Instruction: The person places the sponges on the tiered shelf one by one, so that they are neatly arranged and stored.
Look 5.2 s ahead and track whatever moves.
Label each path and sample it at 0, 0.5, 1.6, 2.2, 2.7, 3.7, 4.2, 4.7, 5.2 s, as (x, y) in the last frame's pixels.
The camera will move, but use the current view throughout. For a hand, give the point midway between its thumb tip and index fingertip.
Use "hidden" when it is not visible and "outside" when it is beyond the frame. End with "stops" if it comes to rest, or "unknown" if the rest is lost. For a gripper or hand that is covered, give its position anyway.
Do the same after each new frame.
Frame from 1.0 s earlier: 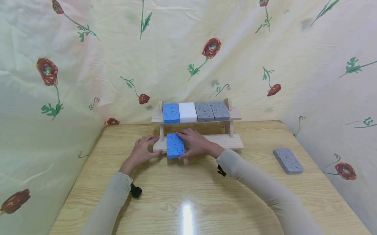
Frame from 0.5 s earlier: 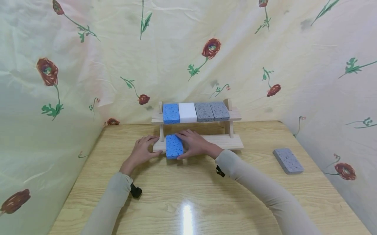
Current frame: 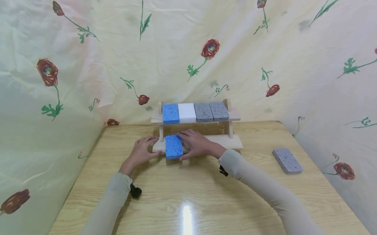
gray speckled sponge: (287, 161) (287, 161) (287, 161) (287, 161) (285, 160) (283, 158) (279, 153) (274, 145) (267, 142)
right hand: (185, 146) (208, 146) (271, 151) (287, 161) (292, 162) (289, 160) (284, 154) (278, 147) (271, 142)

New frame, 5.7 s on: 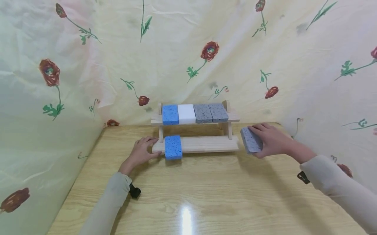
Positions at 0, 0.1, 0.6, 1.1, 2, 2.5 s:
gray speckled sponge: (253, 140) (250, 140) (236, 139) (220, 141) (198, 143) (192, 145)
right hand: (257, 140) (254, 140) (239, 139) (223, 140) (201, 143) (195, 144)

